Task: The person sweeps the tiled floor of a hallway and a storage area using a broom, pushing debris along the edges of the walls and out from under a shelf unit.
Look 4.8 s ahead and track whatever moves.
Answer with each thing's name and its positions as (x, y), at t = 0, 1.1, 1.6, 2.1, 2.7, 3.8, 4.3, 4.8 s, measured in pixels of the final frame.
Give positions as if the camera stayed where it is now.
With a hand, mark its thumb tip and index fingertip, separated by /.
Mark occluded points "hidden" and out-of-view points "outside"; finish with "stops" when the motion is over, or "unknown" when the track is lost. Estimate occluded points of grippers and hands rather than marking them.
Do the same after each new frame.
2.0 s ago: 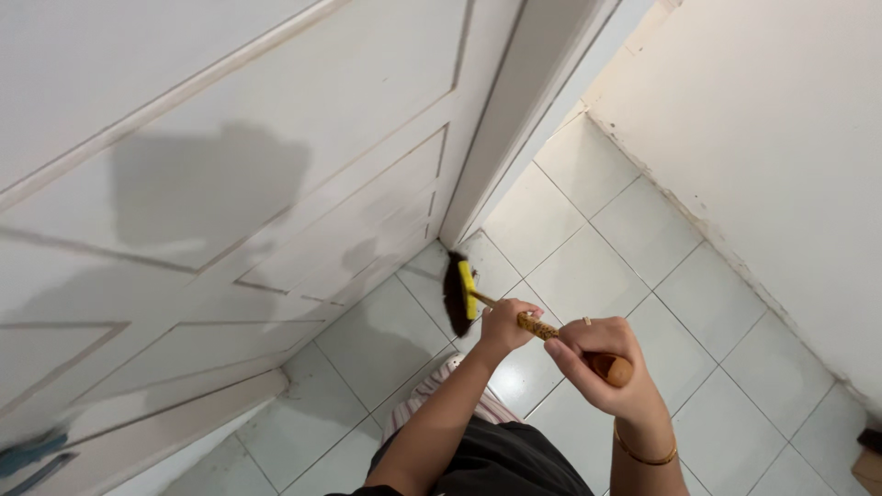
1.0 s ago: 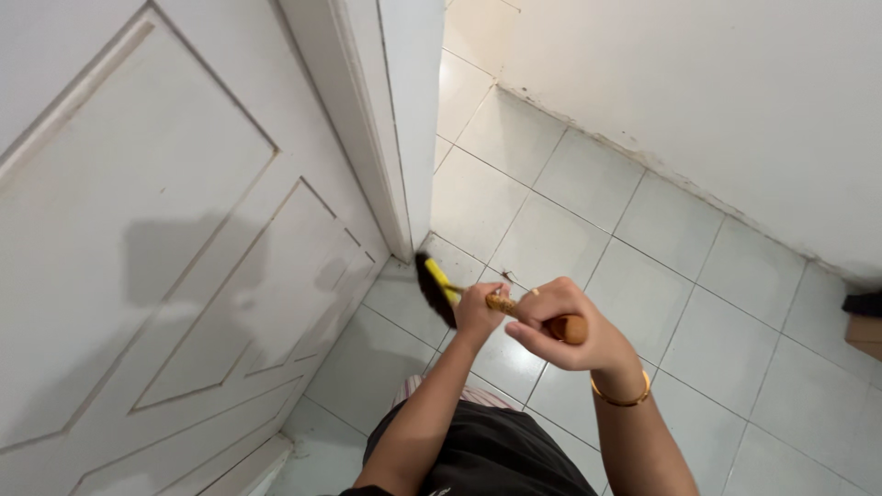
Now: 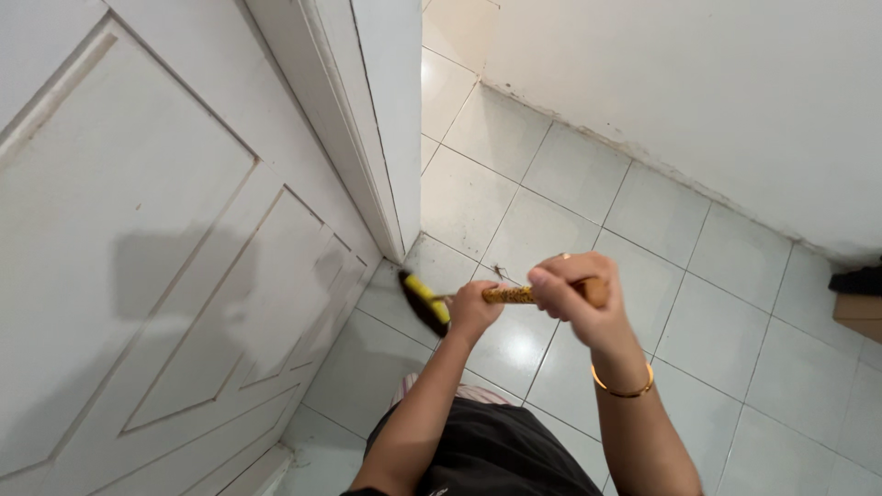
yellow broom with leopard-print handle: (499, 295) (502, 278) (527, 277) outside outside outside (572, 450) (572, 488)
left hand: (507, 289)/(501, 296) (513, 274)/(500, 290) (542, 270)/(520, 278) outside outside outside (560, 447)/(559, 437) (560, 462)/(568, 468)
right hand: (539, 278)/(555, 315) (533, 272)/(561, 301) (583, 348)/(602, 390) outside outside outside outside outside

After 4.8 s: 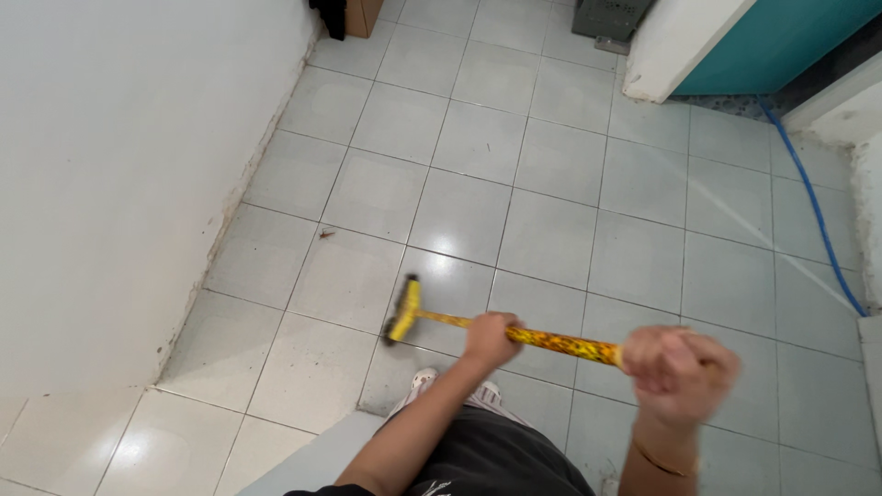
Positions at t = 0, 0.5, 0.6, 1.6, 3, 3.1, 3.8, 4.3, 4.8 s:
yellow broom with leopard-print handle: (531, 338) (547, 376) (527, 371) (566, 393) (578, 381) (565, 368) (483, 318) (492, 275) (490, 270)
left hand: (518, 336)/(520, 329) (570, 376)/(560, 368) (545, 370)/(533, 369) (558, 389)/(555, 383) (571, 375)/(566, 375) (576, 383)/(572, 381) (484, 324)/(481, 324) (504, 293)/(503, 290) (514, 293)/(509, 291)
right hand: (672, 345)/(673, 347) (513, 369)/(547, 392) (527, 368)/(554, 390) (663, 403)/(652, 410) (680, 393)/(674, 425) (614, 393)/(612, 412) (566, 307)/(558, 335) (614, 265)/(589, 298) (493, 241)/(495, 265)

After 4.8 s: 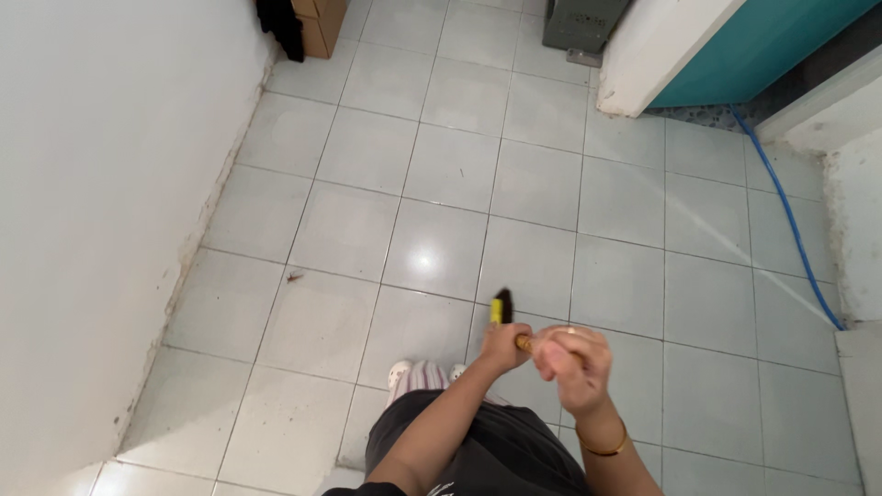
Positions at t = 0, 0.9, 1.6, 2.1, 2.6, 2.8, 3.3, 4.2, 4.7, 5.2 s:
yellow broom with leopard-print handle: (522, 340) (557, 332) (515, 348) (517, 346) (584, 386) (567, 383) (535, 369) (551, 382) (517, 352) (568, 359)
left hand: (538, 345)/(531, 342) (546, 331)/(547, 325) (515, 349)/(511, 345) (507, 339)/(504, 338) (599, 377)/(591, 369) (578, 375)/(570, 360) (524, 364)/(519, 363) (568, 357)/(567, 359) (506, 350)/(503, 351) (554, 355)/(549, 352)
right hand: (547, 344)/(552, 368) (731, 340)/(709, 376) (571, 342)/(572, 367) (653, 339)/(650, 373) (592, 399)/(608, 418) (566, 394)/(589, 414) (634, 369)/(633, 396) (538, 389)/(571, 408) (606, 346)/(610, 373) (699, 357)/(705, 397)

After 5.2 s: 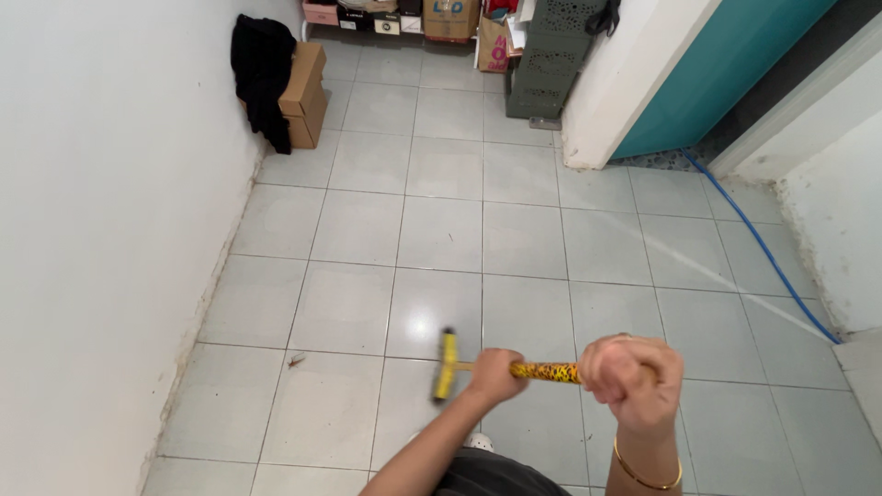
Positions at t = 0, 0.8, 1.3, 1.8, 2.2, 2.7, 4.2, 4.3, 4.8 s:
yellow broom with leopard-print handle: (524, 371) (477, 373) (490, 332) (532, 308) (495, 297) (476, 285) (508, 287) (523, 296) (488, 317)
left hand: (523, 375)/(518, 372) (490, 377)/(482, 381) (492, 344)/(492, 342) (555, 342)/(546, 341) (501, 306)/(494, 314) (476, 305)/(477, 299) (512, 310)/(508, 305) (530, 319)/(524, 314) (507, 338)/(500, 339)
right hand: (616, 352)/(624, 392) (497, 353)/(517, 381) (613, 311)/(620, 343) (511, 287)/(523, 302) (545, 269)/(547, 295) (582, 240)/(577, 274) (597, 233)/(598, 270) (562, 246)/(566, 277) (492, 284)/(503, 303)

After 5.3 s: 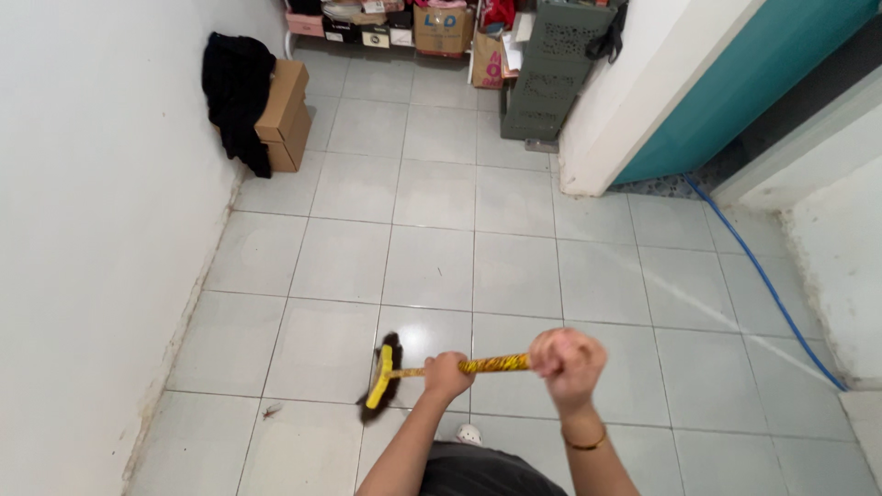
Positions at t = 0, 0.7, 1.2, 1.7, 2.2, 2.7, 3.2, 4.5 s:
yellow broom with leopard-print handle: (473, 366) (501, 364) (468, 362) (510, 360) (484, 363) (443, 353) (515, 314) (480, 294)
left hand: (474, 371)/(469, 372) (527, 367)/(524, 368) (473, 359)/(464, 367) (515, 357)/(508, 362) (505, 373)/(501, 373) (451, 352)/(443, 360) (523, 319)/(515, 325) (486, 306)/(485, 306)
right hand: (564, 334)/(560, 365) (471, 370)/(497, 387) (530, 343)/(532, 374) (587, 340)/(585, 381) (454, 366)/(484, 389) (501, 324)/(496, 353) (621, 295)/(613, 335) (612, 262)/(600, 302)

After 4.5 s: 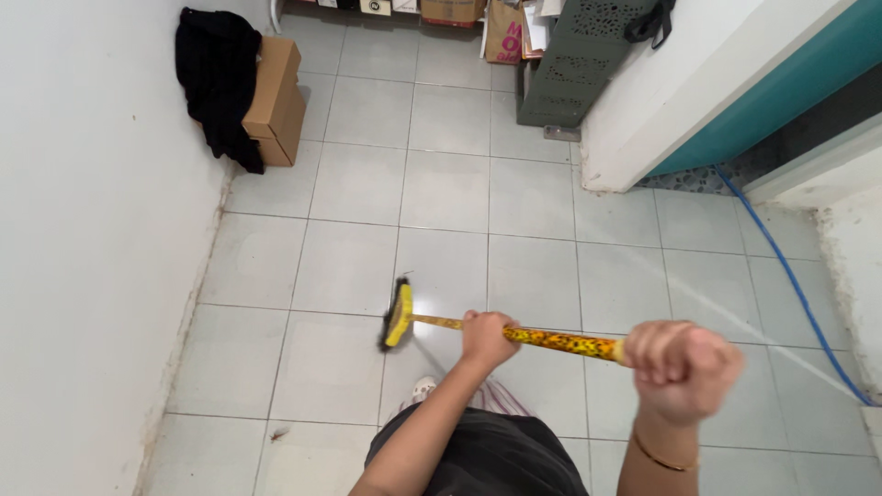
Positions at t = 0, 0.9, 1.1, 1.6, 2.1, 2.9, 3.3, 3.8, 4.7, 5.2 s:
yellow broom with leopard-print handle: (517, 335) (504, 307) (480, 303) (540, 304) (528, 321) (510, 292) (522, 308) (493, 312) (529, 314) (515, 329)
left hand: (516, 335)/(514, 333) (505, 312)/(498, 314) (477, 307)/(473, 309) (538, 311)/(534, 309) (548, 325)/(550, 318) (504, 298)/(499, 302) (537, 307)/(537, 309) (500, 320)/(493, 324) (528, 315)/(519, 320) (533, 335)/(527, 327)
right hand: (698, 339)/(677, 379) (572, 280)/(578, 311) (569, 272)/(570, 303) (659, 267)/(658, 313) (503, 302)/(526, 323) (622, 250)/(617, 286) (491, 282)/(515, 303) (522, 270)/(533, 302) (617, 275)/(619, 319) (502, 314)/(530, 334)

